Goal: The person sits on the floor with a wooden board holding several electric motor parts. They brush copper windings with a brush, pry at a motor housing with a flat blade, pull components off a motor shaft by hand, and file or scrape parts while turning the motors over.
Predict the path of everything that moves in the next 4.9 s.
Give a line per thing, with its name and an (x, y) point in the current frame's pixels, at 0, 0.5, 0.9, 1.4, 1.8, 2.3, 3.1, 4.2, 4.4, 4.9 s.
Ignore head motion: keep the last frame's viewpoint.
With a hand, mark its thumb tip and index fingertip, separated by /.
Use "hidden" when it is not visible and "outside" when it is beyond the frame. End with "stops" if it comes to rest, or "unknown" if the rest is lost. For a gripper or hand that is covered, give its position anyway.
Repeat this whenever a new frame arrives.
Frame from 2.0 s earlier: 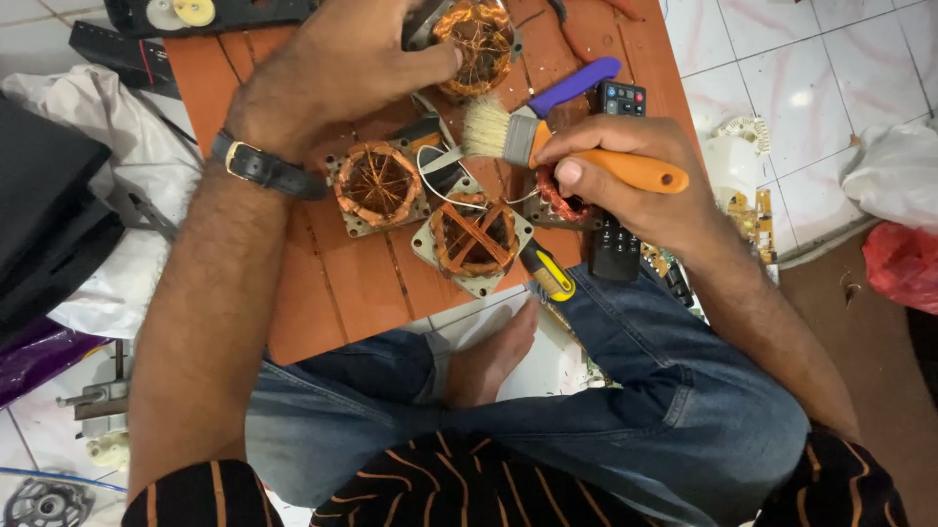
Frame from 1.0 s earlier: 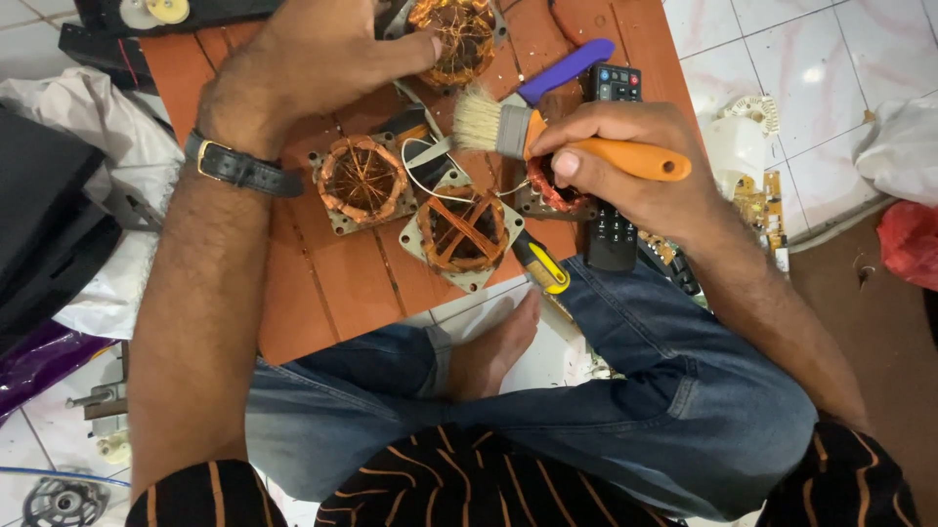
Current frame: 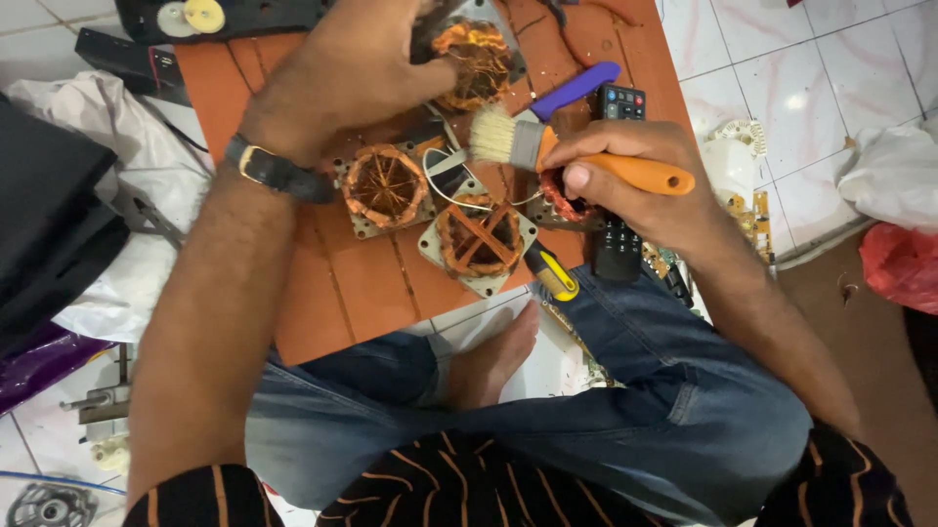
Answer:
orange-handled paintbrush: (575, 157) (608, 147) (638, 94) (700, 64) (593, 108) (570, 156) (607, 114) (701, 30) (696, 39) (722, 41)
square stator with copper windings: (469, 63) (509, 43) (483, 49) (468, 73) (434, 63) (435, 79) (490, 52) (511, 40) (529, 59) outside
left hand: (440, 73)/(450, 5) (488, 61)/(498, 1) (493, 78)/(489, 15) (469, 86)/(452, 37) (441, 101)/(455, 46) (433, 96)/(442, 47) (487, 64)/(467, 36) (519, 102)/(506, 17) (523, 107)/(539, 23) outside
right hand: (567, 180)/(554, 168) (596, 185)/(582, 161) (623, 113)/(607, 99) (677, 84)/(673, 71) (578, 138)/(579, 120) (580, 201)/(552, 185) (575, 143)/(556, 124) (686, 45)/(688, 1) (685, 59)/(683, 18) (711, 55)/(712, 14)

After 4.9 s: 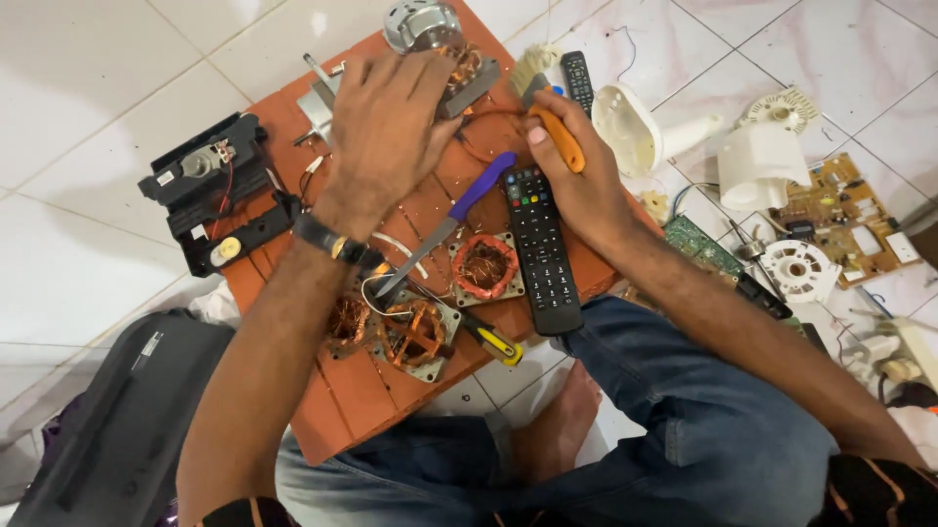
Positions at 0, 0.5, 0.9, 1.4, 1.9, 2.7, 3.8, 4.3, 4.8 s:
orange-handled paintbrush: (548, 117) (556, 106) (559, 100) (556, 110) (486, 113) (197, 128) (258, 221) (435, 156) (252, 199)
square stator with copper windings: (463, 79) (492, 114) (477, 121) stops
silver motor housing with shaft: (422, 28) (422, 28) (436, 15) (420, 24) (448, 92) stops
silver perforated motor end cover: hidden hidden hidden hidden (331, 93) (324, 148) (325, 154) (284, 140) (290, 145)
left hand: (460, 118)/(449, 53) (478, 168)/(491, 103) (442, 57)/outside (390, 8)/outside (281, 75)/(298, 68) (266, 123)/(372, 100) (265, 124)/(363, 129) (214, 125)/(325, 108) (219, 128)/(334, 125)
right hand: (535, 136)/(535, 99) (534, 137)/(532, 98) (533, 133)/(535, 91) (533, 139)/(532, 97) (500, 133)/(508, 76) (336, 126)/(326, 71) (397, 212)/(389, 204) (494, 114)/(518, 96) (442, 163)/(428, 125)

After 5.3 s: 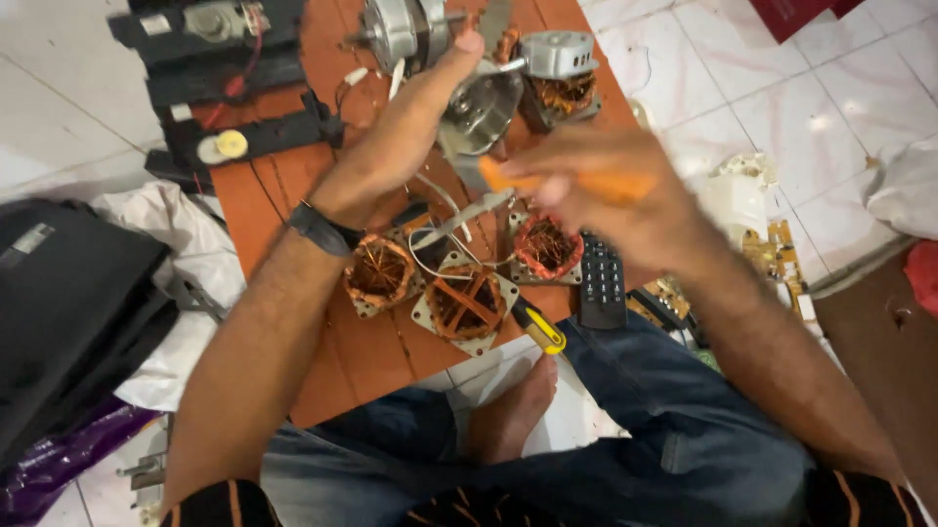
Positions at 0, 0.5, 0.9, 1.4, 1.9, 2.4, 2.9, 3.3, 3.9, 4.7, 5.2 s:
orange-handled paintbrush: (545, 176) (620, 185) (644, 144) stops
silver perforated motor end cover: (481, 107) (450, 77) (450, 67) (395, 28) (410, 29) (449, 61) (439, 75) (442, 91) (458, 107) (473, 126) (465, 127)
purple-handled knife: (495, 199) (495, 199) (504, 190) (529, 188) (634, 175) (725, 150) (519, 95) (570, 118) (575, 166) (605, 168) (575, 188)
left hand: (459, 55)/(484, 24) (399, 33)/(490, 66) (399, 15)/(489, 37) outside outside (389, 7)/(498, 38) (385, 23)/(468, 44) (399, 35)/(472, 54) (424, 51)/(491, 73) (439, 73)/(467, 53) (439, 68)/(493, 95)
right hand: (544, 204)/(510, 181) (629, 148)/(674, 103) (541, 192)/(529, 172) (530, 207)/(524, 177) (655, 189)/(627, 155) (696, 86)/(650, 41) (519, 90)/(482, 49) (518, 95)/(483, 73) (515, 147)/(473, 103) (541, 146)/(502, 85) (513, 183)/(468, 119)

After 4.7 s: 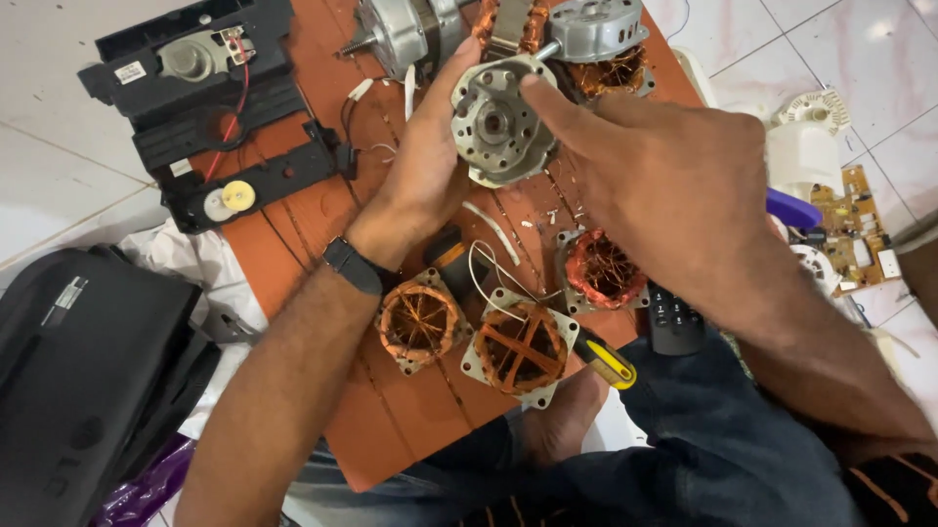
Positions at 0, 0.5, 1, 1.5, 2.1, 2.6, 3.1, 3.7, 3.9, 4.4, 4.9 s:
silver perforated motor end cover: (503, 120) (495, 125) (500, 134) (513, 143) (513, 139) (516, 146) (518, 146) (521, 132) (512, 138) stops
purple-handled knife: (660, 154) (626, 179) (628, 173) (637, 174) (636, 189) (638, 183) (633, 181) (638, 172) (624, 182) (646, 174) (646, 147)
left hand: (462, 68)/(487, 30) (461, 61)/(524, 83) (467, 77)/(513, 75) (494, 74)/(542, 122) (492, 72)/(530, 119) (492, 76)/(550, 113) (502, 77)/(552, 126) (499, 75)/(559, 127) (485, 62)/(564, 152) (486, 59)/(547, 155) (460, 52)/(552, 138)
right hand: (590, 145)/(541, 79) (559, 191)/(503, 125) (565, 170)/(519, 121) (578, 163)/(542, 108) (577, 195)/(542, 123) (580, 166)/(549, 105) (565, 172)/(545, 104) (611, 166)/(564, 100) (591, 181)/(546, 121) (598, 166)/(564, 101) (616, 145)/(597, 99)

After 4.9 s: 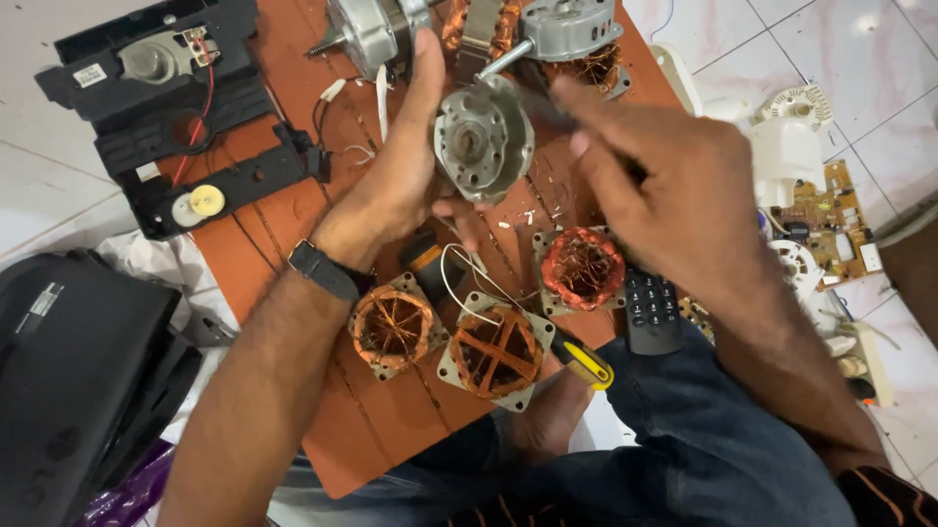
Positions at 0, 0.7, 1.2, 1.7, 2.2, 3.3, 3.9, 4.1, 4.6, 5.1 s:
silver perforated motor end cover: (482, 139) (506, 108) (443, 108) (444, 141) (459, 145) (475, 147) stops
purple-handled knife: (616, 143) (590, 111) (608, 165) (595, 197) (605, 200) (614, 207) (610, 204) (609, 201) (616, 213) (621, 206)
left hand: (410, 51)/(522, 136) (459, 132)/(546, 110) (399, 84)/(500, 59) (420, 100)/(480, 121) (439, 104)/(488, 144) (467, 104)/(483, 144) (458, 106)/(488, 147) (456, 107)/(492, 147) (460, 106)/(494, 144) (456, 100)/(488, 146)
right hand: (585, 142)/(564, 96) (543, 130)/(544, 102) (574, 156)/(560, 141) (547, 184)/(545, 164) (547, 186)/(520, 143) (545, 194)/(539, 177) (546, 196)/(503, 153) (550, 182)/(504, 129) (556, 205)/(503, 159) (536, 201)/(513, 162)

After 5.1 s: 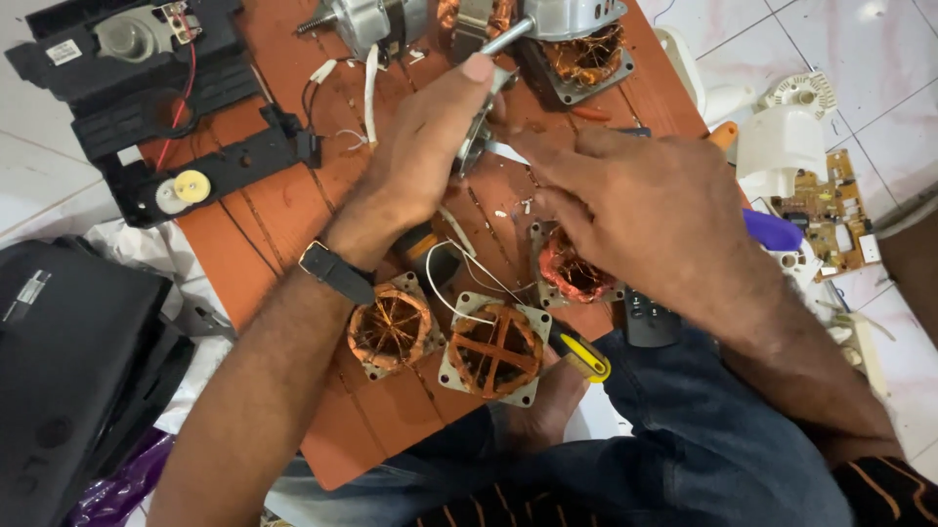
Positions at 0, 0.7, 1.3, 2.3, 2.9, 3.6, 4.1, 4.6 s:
silver perforated motor end cover: (481, 124) (479, 122) (485, 122) (489, 127) (495, 131) (504, 134) stops
purple-handled knife: (640, 192) (636, 197) (641, 214) (642, 230) (648, 216) (658, 218) (660, 231) (658, 227)
left hand: (471, 72)/(501, 125) (467, 68)/(500, 130) (474, 66)/(519, 109) (489, 74)/(502, 139) (494, 78)/(503, 142) (509, 93)/(488, 147) (518, 93)/(495, 143) (510, 92)/(504, 148)
right hand: (550, 184)/(527, 142) (570, 194)/(523, 138) (573, 202)/(531, 136) (569, 229)/(523, 154) (567, 211)/(526, 155) (576, 203)/(514, 163) (558, 238)/(513, 171) (587, 216)/(529, 156)

